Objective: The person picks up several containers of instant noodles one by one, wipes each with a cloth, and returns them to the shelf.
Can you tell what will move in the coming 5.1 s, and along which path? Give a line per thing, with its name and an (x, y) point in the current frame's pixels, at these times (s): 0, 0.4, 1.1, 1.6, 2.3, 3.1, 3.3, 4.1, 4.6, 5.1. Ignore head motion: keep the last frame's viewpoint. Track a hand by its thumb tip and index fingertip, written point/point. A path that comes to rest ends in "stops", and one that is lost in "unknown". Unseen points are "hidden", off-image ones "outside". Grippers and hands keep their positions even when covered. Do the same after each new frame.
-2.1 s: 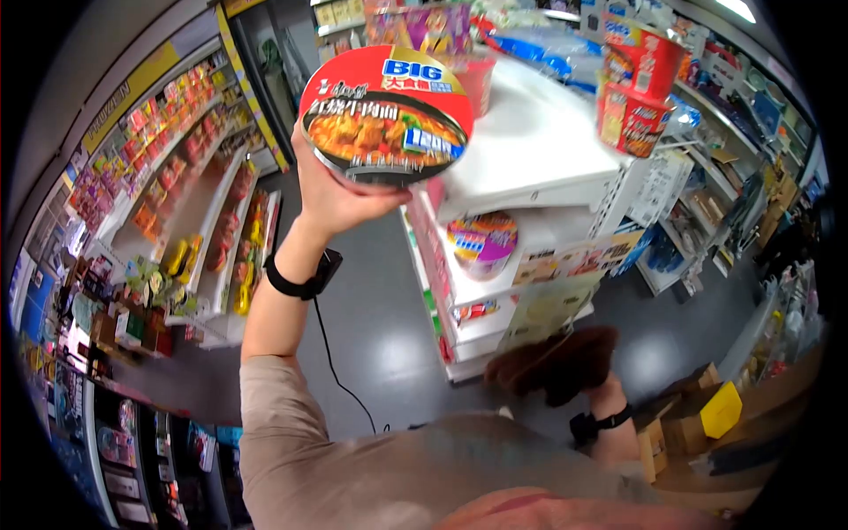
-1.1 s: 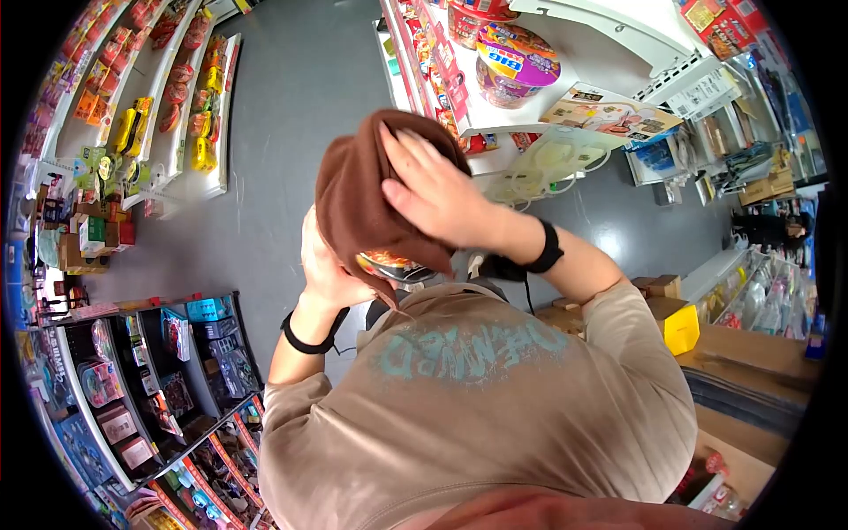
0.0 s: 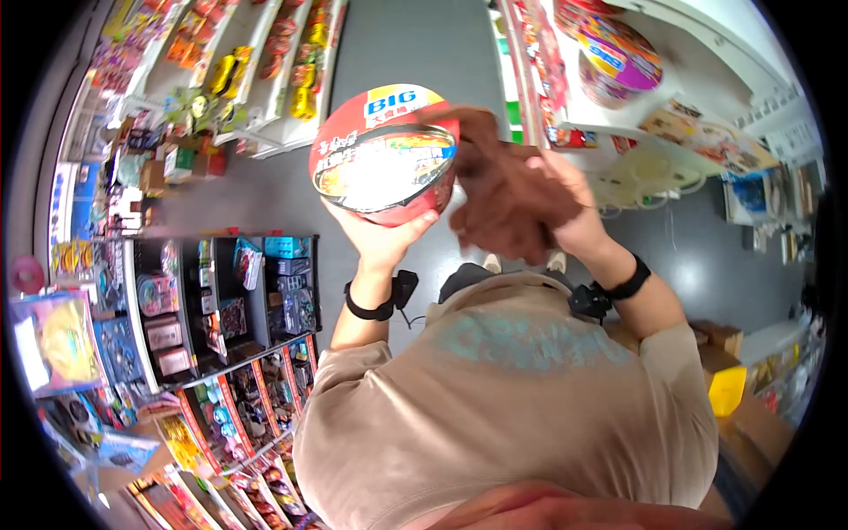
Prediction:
red instant noodle bowl: (387, 156) (460, 179) (428, 150) (433, 183) (475, 176) (434, 167) (448, 180) (436, 180) (405, 182) (322, 179)
brown cloth: (506, 192) (549, 159) (487, 175) (476, 127) (520, 123) (488, 147) (492, 135) (491, 190) (467, 187) (361, 176)
left hand: (434, 213)/(345, 161) (484, 270)/(450, 180) (456, 189)/(387, 148) (466, 231)/(386, 176) (506, 237)/(415, 167) (460, 205)/(395, 163) (479, 221)/(398, 172) (449, 213)/(396, 171) (418, 205)/(380, 182) (329, 197)/(307, 185)
right hand: (537, 176)/(513, 162) (555, 167)/(525, 121) (476, 172)/(485, 128) (478, 100)/(443, 101) (524, 78)/(474, 90) (491, 137)/(486, 107) (494, 91)/(452, 113) (474, 107)/(440, 111) (448, 116)/(427, 127) (343, 135)/(354, 133)

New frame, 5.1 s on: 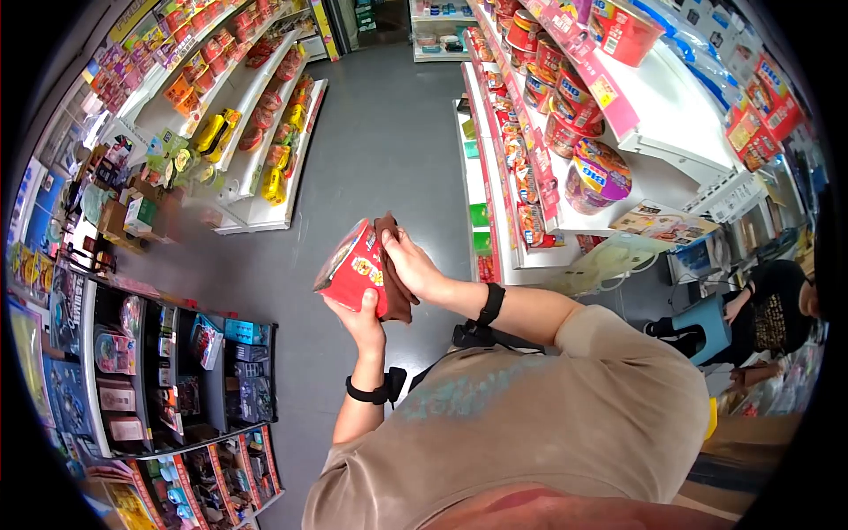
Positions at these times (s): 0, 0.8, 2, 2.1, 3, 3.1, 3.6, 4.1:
red instant noodle bowl: (355, 270) (326, 139) (374, 38) (369, 23) (372, 21) (374, 17) (380, 10) (348, 38)
brown cloth: (394, 272) (356, 129) (392, 39) (390, 31) (390, 28) (391, 31) (404, 23) (367, 18)
left hand: (368, 288)/(334, 274) (332, 142)/(302, 149) (370, 39)/(361, 43) (373, 26)/(356, 28) (388, 26)/(370, 24) (389, 21)/(368, 21) (383, 14)/outside (337, 30)/(351, 29)
right hand: (387, 231)/(384, 230) (341, 94)/(327, 116) (403, 27)/(389, 28) (399, 19)/(384, 20) (390, 8)/(370, 19) (397, 7)/(378, 15) (398, 11)/(389, 18) (361, 24)/(359, 20)

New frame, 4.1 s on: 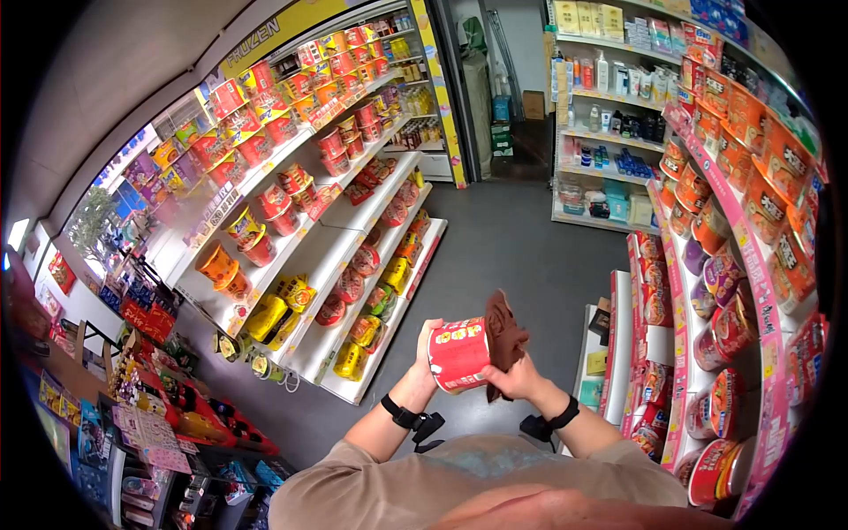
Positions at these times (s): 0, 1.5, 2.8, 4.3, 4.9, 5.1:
red instant noodle bowl: (460, 354) (449, 333) (380, 378) (433, 382) (469, 325) (499, 331)
brown cloth: (504, 339) (458, 391) (426, 393) (476, 365) (498, 381) (508, 395)
left hand: (443, 321)/(470, 325) (400, 339)/(408, 324) (355, 397)/(344, 351) (423, 401)/(409, 347) (480, 353)/(424, 327) (510, 363)/(465, 320)
right hand: (487, 365)/(488, 333) (469, 348)/(458, 337) (424, 346)/(407, 342) (443, 324)/(427, 346) (501, 329)/(466, 339) (532, 350)/(496, 352)

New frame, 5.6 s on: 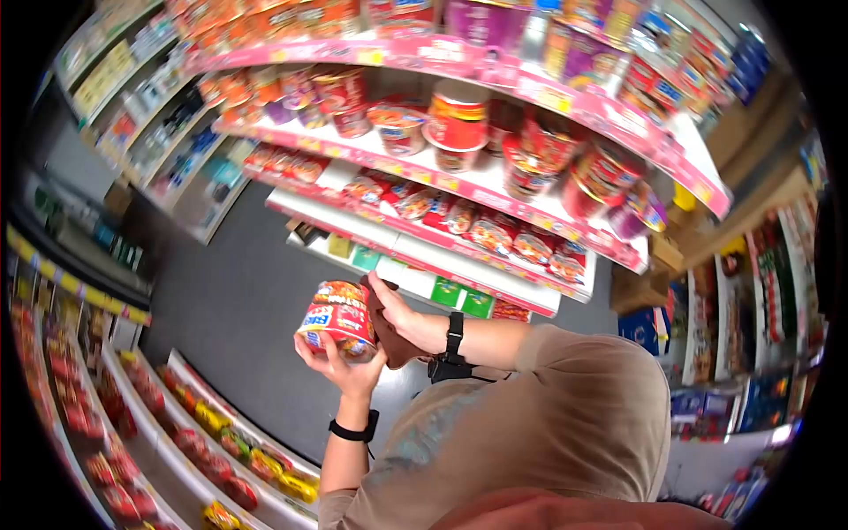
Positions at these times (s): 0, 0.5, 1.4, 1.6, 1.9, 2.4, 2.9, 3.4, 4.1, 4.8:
red instant noodle bowl: (339, 319) (439, 325) (722, 69) (702, 56) (675, 57) (639, 53) (657, 58) stops
red instant noodle bowl: (655, 85) (655, 85) (655, 85) (655, 85) (655, 85) (655, 85) (655, 85) (655, 85) (657, 92) (655, 270)
brown cloth: (388, 329) (519, 328) (663, 311) (671, 312) (662, 321) (660, 313) (664, 307) (661, 300) (672, 303) (635, 319)
left hand: (379, 343)/(323, 333) (470, 370)/(417, 314) (751, 76)/(742, 47) (731, 64)/(718, 39) (707, 71)/(686, 40) (677, 62)/(642, 27) (680, 77)/(660, 41) (730, 90)/(707, 34) (688, 119)/(665, 72) (706, 323)/(644, 288)
right hand: (373, 274)/(354, 295) (516, 287)/(508, 311) (658, 300)/(652, 307) (668, 297)/(663, 303) (659, 306)/(655, 312) (658, 297)/(651, 301) (661, 293)/(655, 299) (659, 285)/(652, 289) (669, 290)/(663, 293) (632, 310)/(618, 309)

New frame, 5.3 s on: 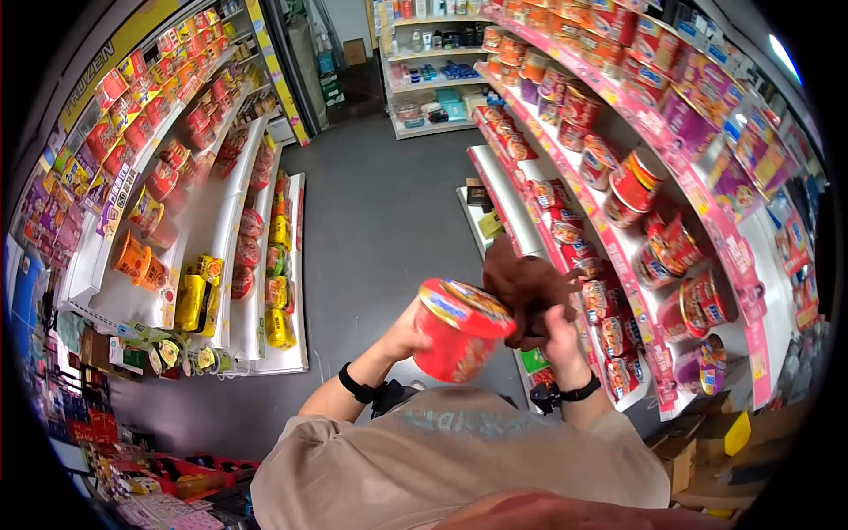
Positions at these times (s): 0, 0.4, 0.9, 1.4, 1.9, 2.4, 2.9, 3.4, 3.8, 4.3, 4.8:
red instant noodle bowl: (460, 329) (402, 290) (384, 179) (404, 129) (406, 101) (412, 101) (422, 104) (425, 103) (432, 101) (431, 96) (440, 98)
brown cloth: (526, 289) (400, 244) (400, 158) (425, 118) (430, 99) (403, 109) (427, 81) (441, 104) (446, 104) (448, 96) (440, 105)
left hand: (431, 342)/(459, 286) (395, 299)/(381, 248) (399, 188)/(368, 152) (420, 133)/(395, 107) (401, 94)/(391, 79) (393, 91)/(396, 79) (401, 95)/(400, 84) (411, 95)/(405, 81) (421, 96)/(414, 77) (429, 95)/(415, 79) (417, 95)/(417, 73)
right hand: (555, 306)/(525, 286) (401, 255)/(392, 253) (405, 170)/(389, 171) (420, 121)/(412, 126) (432, 94)/(423, 96) (429, 84)/(426, 88) (442, 65)/(423, 73) (456, 77)/(434, 82) (470, 76)/(448, 80) (451, 84)/(443, 88) (464, 83)/(460, 91)

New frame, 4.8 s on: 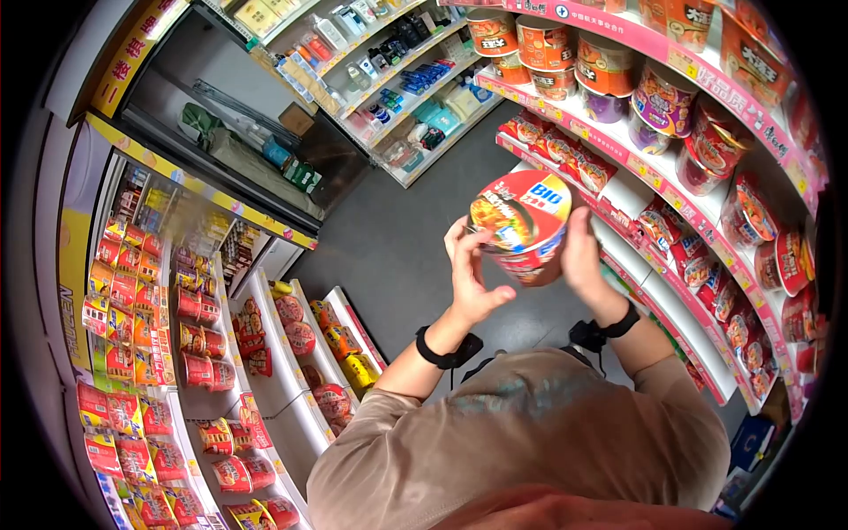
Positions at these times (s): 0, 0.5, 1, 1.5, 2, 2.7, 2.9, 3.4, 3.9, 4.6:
red instant noodle bowl: (523, 225) (525, 238) (536, 248) (573, 254) (553, 249) (562, 244) (566, 271) (557, 289) (567, 231) (583, 230)
brown cloth: (550, 265) (578, 235) (584, 243) (599, 300) (592, 291) (628, 243) (613, 252) (483, 273) (578, 284) (628, 244)
left hand: (519, 296)/(478, 228) (543, 291)/(510, 241) (543, 293)/(515, 249) (540, 268)/(536, 240) (531, 286)/(508, 212) (587, 281)/(519, 218) (584, 311)/(557, 236) (555, 330)/(550, 244) (533, 234)/(534, 192) (602, 267)/(546, 210)
right hand: (579, 206)/(553, 201) (565, 256)/(561, 200) (581, 234)/(576, 205) (625, 217)/(561, 220) (609, 219)/(552, 220) (601, 274)/(581, 210) (603, 247)/(565, 226) (578, 235)/(562, 230) (624, 222)/(569, 209) (626, 248)/(600, 220)

